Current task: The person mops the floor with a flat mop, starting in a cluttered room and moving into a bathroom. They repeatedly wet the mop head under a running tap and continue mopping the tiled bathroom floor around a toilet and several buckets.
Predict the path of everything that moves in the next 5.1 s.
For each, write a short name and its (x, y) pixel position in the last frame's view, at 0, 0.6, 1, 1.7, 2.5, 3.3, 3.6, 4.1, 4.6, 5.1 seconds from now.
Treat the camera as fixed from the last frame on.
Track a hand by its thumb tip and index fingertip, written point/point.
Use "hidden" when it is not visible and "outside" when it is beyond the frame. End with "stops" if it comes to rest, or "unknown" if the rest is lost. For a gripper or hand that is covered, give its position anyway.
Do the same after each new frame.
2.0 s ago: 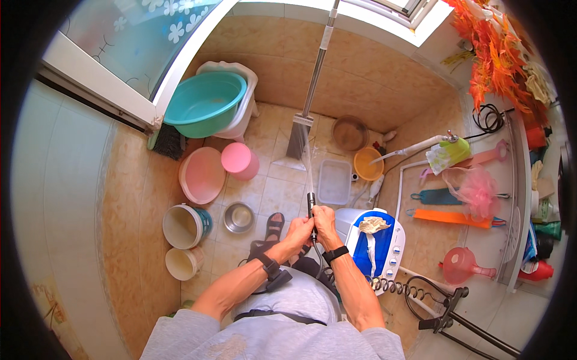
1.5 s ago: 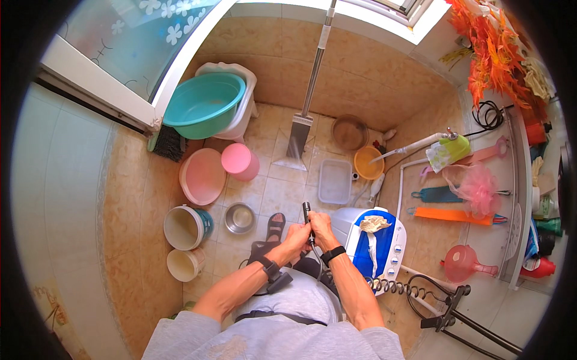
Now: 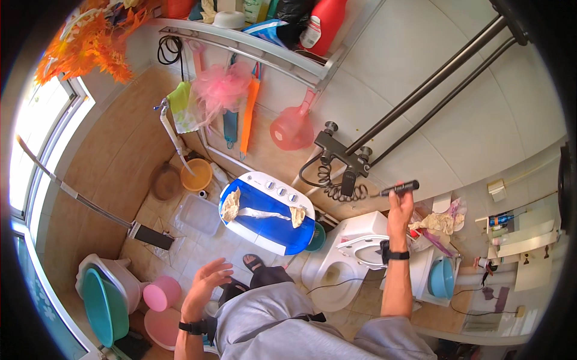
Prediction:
flat mop with metal handle: (101, 211) (101, 211) (101, 211) (101, 211) (96, 213) (167, 299) (189, 319) (205, 349) (200, 344) (169, 315)
black handheld sprayer with coiled hose: (400, 188) (384, 159) (389, 158) hidden hidden hidden hidden hidden hidden hidden
left hand: (223, 272)/(226, 261) (208, 277)/(209, 268) (184, 271)/(185, 263) (59, 188)/(56, 193) (57, 189)/(56, 190) (127, 332)/(137, 342) outside unknown
right hand: (390, 193)/(397, 182) (377, 166)/(380, 153) (388, 177)/(388, 171) (306, 242)/(306, 247) (207, 212)/(208, 208) (147, 290)/(154, 303) (161, 316)/(165, 315) (163, 307)/(164, 305) (157, 292)/(160, 291) (149, 323)/(151, 322)

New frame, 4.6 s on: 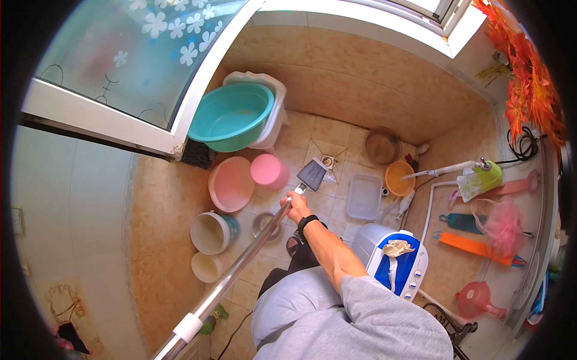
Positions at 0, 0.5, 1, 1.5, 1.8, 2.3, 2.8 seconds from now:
flat mop with metal handle: (248, 255) (271, 216) (241, 254) (235, 248) (257, 217) (234, 248) (239, 242)
right hand: (288, 192)/(290, 193) (262, 213)/(263, 213) (286, 191)/(286, 191) (277, 190)/(277, 191) (252, 209)/(253, 211) (279, 190)/(279, 191) (268, 198)/(268, 200)

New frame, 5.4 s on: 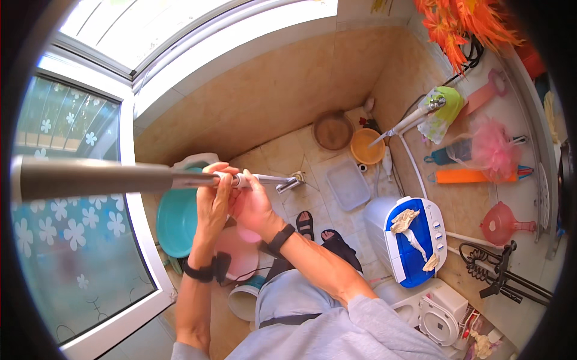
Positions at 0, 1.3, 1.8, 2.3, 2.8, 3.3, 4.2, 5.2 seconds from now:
flat mop with metal handle: (245, 180) (252, 117) stops
black handheld sprayer with coiled hose: (511, 293) (511, 293) (511, 293) (511, 288) (480, 306) (402, 287) (377, 290) (359, 295)
left hand: (229, 176)/(228, 166) (225, 105)/(222, 104) (299, 227)/(298, 218) (316, 278)/(313, 269) (352, 291)/(351, 281) (395, 303)/(392, 297) (387, 289)/(391, 291) (371, 290)/(379, 296)
right hand: (247, 172)/(231, 180) (423, 308)/(421, 305) (494, 297)/(498, 297) (506, 282)/(508, 278) (472, 311)/(477, 298) (403, 280)/(397, 278) (376, 275)/(374, 281) (359, 275)/(357, 280)

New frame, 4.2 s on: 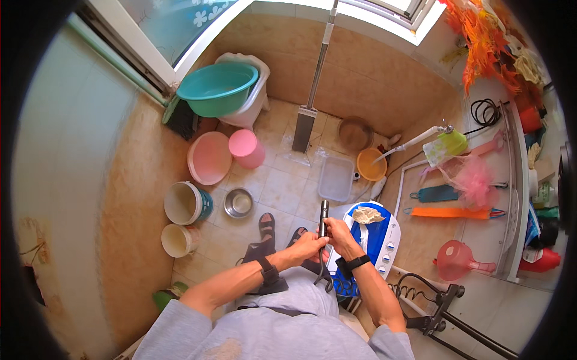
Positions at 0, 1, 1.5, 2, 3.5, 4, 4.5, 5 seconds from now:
black handheld sprayer with coiled hose: (324, 220) (307, 210) (307, 202) (306, 208) (307, 206) (303, 203) (338, 225) outside
left hand: (327, 238)/(329, 247) (314, 224)/(317, 237) (314, 219)/(317, 231) (314, 221)/(317, 231) (312, 219)/(315, 229) (311, 219)/(315, 228) (318, 235)/(326, 232) (315, 222)/(319, 221)
right hand: (325, 219)/(320, 226) (312, 206)/(307, 212) (312, 200)/(306, 205) (310, 204)/(306, 209) (310, 203)/(307, 209) (306, 203)/(305, 207) (330, 236)/(339, 231) (407, 353)/(415, 356)

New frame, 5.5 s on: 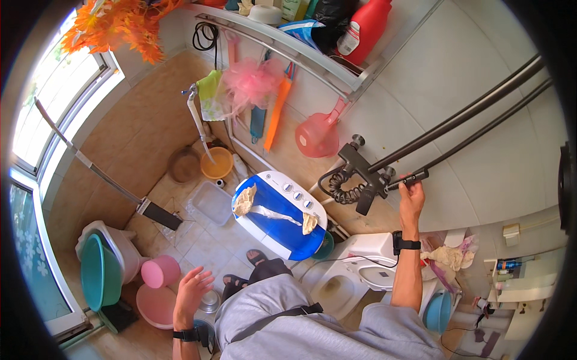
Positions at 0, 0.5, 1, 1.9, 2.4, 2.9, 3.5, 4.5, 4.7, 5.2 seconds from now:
flat mop with metal handle: (104, 175) (104, 175) (104, 175) (101, 169) (97, 226) (143, 300) (190, 340) (163, 308) (164, 309) (181, 345)
left hand: (199, 276)/(202, 268) (197, 263)/(201, 257) (133, 215)/(137, 212) (71, 139)/(71, 138) (63, 212)/(62, 214) (93, 340)/(107, 342) outside outside outside unknown
right hand: (401, 184)/(408, 173) (405, 186)/(406, 175) (395, 218)/(404, 211) (289, 234)/(292, 230) (140, 218)/(142, 218) (130, 293)/(133, 301) (167, 295)/(172, 300) (154, 306)/(160, 310) (155, 308)/(161, 311) (156, 279)/(162, 283)

